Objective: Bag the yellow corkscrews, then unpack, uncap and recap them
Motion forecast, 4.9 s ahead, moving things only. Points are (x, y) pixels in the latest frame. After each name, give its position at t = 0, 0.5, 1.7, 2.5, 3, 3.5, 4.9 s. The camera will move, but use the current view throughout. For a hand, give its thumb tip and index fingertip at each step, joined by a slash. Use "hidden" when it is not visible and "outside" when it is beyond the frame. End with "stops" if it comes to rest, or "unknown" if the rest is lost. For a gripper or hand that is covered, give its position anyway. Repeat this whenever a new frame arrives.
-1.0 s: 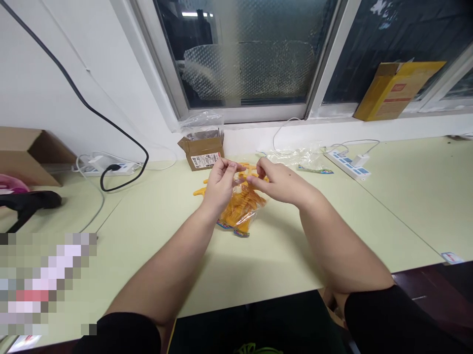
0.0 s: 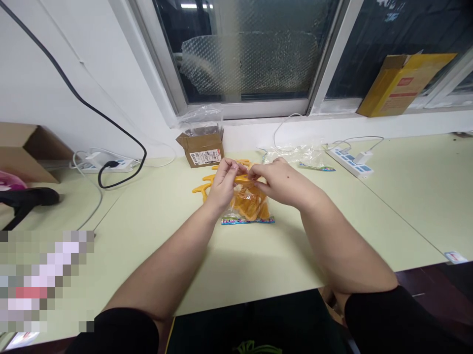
clear plastic bag of yellow corkscrews: (248, 203) (247, 203) (250, 207) (250, 209) (247, 209) (252, 203) (250, 225)
left hand: (238, 165)/(237, 170) (239, 166)/(237, 171) (248, 183)/(248, 180) (235, 197)/(242, 185) (239, 179)/(235, 181) (249, 188)/(250, 181) (236, 195)/(236, 193)
right hand: (257, 182)/(249, 184) (255, 185)/(244, 183) (253, 189)/(248, 191) (257, 203)/(258, 206) (264, 193)/(266, 199) (257, 168)/(256, 171) (262, 191)/(263, 192)

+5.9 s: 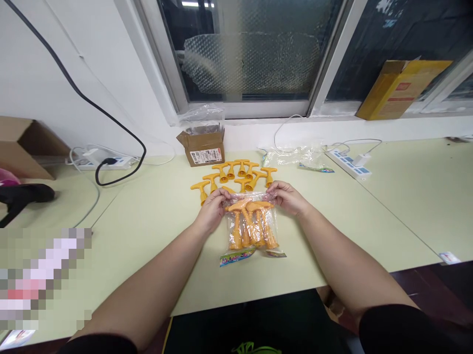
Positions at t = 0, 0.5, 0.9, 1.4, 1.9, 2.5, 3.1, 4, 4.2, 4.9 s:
clear plastic bag of yellow corkscrews: (251, 227) (251, 231) (256, 228) (252, 221) (248, 225) (252, 231) (255, 241) (252, 232) (252, 233) (255, 225)
left hand: (228, 198)/(227, 198) (232, 196)/(224, 204) (233, 203)/(229, 199) (231, 198)/(231, 195) (235, 197)/(233, 193) (243, 206)/(240, 199) (242, 206)/(238, 202) (229, 200)/(230, 202) (233, 197)/(232, 199) (229, 197)/(231, 194)
right hand: (270, 194)/(270, 192) (271, 194)/(273, 199) (271, 198)/(276, 191) (270, 191)/(268, 189) (269, 178)/(267, 195) (264, 201)/(264, 201) (267, 204)/(265, 198) (276, 199)/(275, 201) (269, 197)/(275, 200) (280, 191)/(276, 189)

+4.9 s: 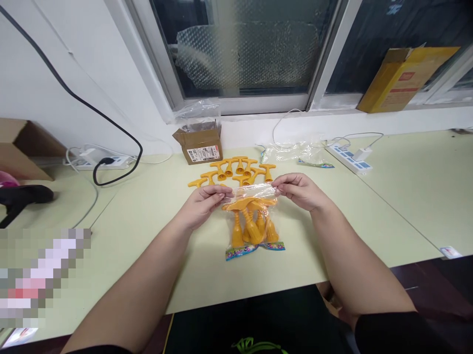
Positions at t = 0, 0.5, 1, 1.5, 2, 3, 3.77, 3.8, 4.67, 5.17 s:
clear plastic bag of yellow corkscrews: (253, 222) (253, 210) (254, 228) (254, 233) (253, 233) (251, 245) (264, 341) (264, 346) (278, 226) (324, 195)
left hand: (225, 194)/(228, 192) (232, 228)/(237, 222) (237, 270)/(249, 261) (239, 289)/(245, 261) (263, 292)/(265, 262) (229, 290)/(241, 273) (224, 298)/(240, 293) (223, 286)/(237, 283) (219, 183)/(218, 186) (212, 204)/(216, 198)
right hand: (277, 188)/(273, 186) (289, 214)/(277, 209) (289, 264)/(275, 253) (288, 274)/(277, 254) (268, 287)/(256, 265) (279, 292)/(274, 263) (318, 285)/(313, 287) (317, 277)/(312, 278) (289, 220)/(285, 211) (331, 193)/(333, 187)

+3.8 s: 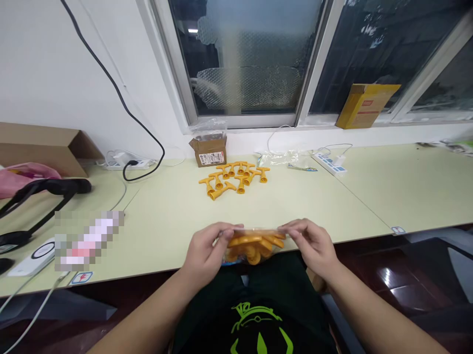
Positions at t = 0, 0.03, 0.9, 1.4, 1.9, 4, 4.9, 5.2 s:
clear plastic bag of yellow corkscrews: (253, 246) (253, 246) (267, 197) (303, 185) (331, 181) stops
clear plastic bag with colorful strip: (279, 159) (279, 159) (279, 159) (279, 159) (279, 159) (257, 179) (251, 193) (251, 194)
yellow T-shaped corkscrew: (263, 174) (263, 174) (263, 174) (263, 174) (263, 174) (269, 210) (283, 181) (279, 184)
yellow T-shaped corkscrew: (222, 191) (222, 191) (222, 191) (223, 189) (215, 184) (210, 185) stops
left hand: (231, 233)/(240, 233) (230, 226)/(239, 228) (225, 176)/(224, 180) (218, 196)/(221, 192) (212, 192)/(213, 186) (250, 181)/(246, 183) (224, 183)/(227, 188) (231, 190)/(227, 189)
right hand: (290, 234)/(287, 234) (289, 228)/(286, 229) (276, 203)/(274, 199) (312, 188)/(314, 184) (353, 182)/(365, 176) (271, 198)/(266, 200) (268, 182)/(273, 183) (268, 184)/(272, 184)

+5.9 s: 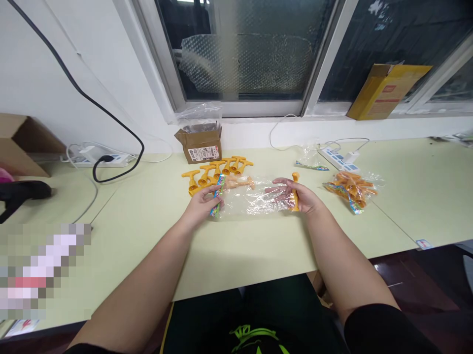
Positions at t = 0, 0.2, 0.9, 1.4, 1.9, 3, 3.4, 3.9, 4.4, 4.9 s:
clear plastic bag with colorful strip: (255, 198) (253, 198) (236, 187) (221, 231) (223, 236) (227, 248) (229, 251) (233, 251) (257, 249) (258, 249)
yellow T-shaped corkscrew: (296, 192) (295, 194) (331, 177) (281, 183) (264, 203) (262, 207) (261, 212) (248, 221) (256, 217) (252, 220)
left hand: (224, 196)/(221, 188) (224, 201)/(219, 183) (220, 196)/(217, 187) (214, 216)/(219, 197) (249, 224)/(255, 228) (256, 221)/(267, 219) (257, 219)/(264, 222) (238, 206)/(241, 199) (248, 203)/(248, 191) (244, 200)/(243, 199)
right hand: (283, 184)/(275, 183) (284, 194)/(270, 178) (344, 161)/(316, 158) (281, 178)/(282, 180) (270, 204)/(267, 200) (256, 201)/(260, 199) (254, 214)/(256, 208) (256, 213)/(258, 207) (255, 206)/(259, 197) (250, 207)/(251, 205)

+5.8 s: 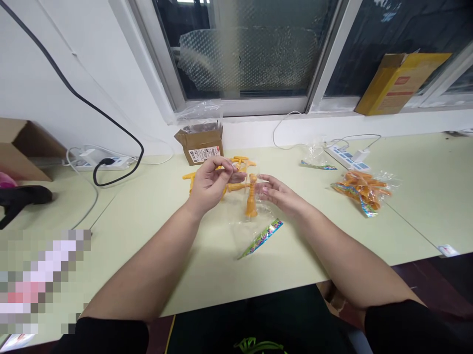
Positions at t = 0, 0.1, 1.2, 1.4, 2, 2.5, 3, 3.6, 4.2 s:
clear plastic bag with colorful strip: (255, 216) (252, 214) (254, 164) (257, 172) (255, 176) (259, 163) (257, 153) (259, 163) (252, 160)
yellow T-shaped corkscrew: (251, 196) (254, 200) (261, 177) (267, 178) (260, 182) (261, 174) (258, 171) (259, 181) (254, 177)
left hand: (235, 172)/(229, 172) (234, 171)/(229, 171) (220, 155)/(215, 150) (242, 173)/(241, 170) (238, 170)/(234, 165) (240, 172)/(240, 170) (232, 167)/(235, 169) (246, 181)/(243, 182) (235, 172)/(236, 171)
right hand: (260, 190)/(258, 178) (262, 189)/(259, 178) (287, 165)/(284, 168) (291, 162)/(288, 167) (282, 170)/(277, 170) (285, 164)/(282, 166) (289, 162)/(284, 166) (272, 175)/(269, 176) (286, 166)/(285, 164)

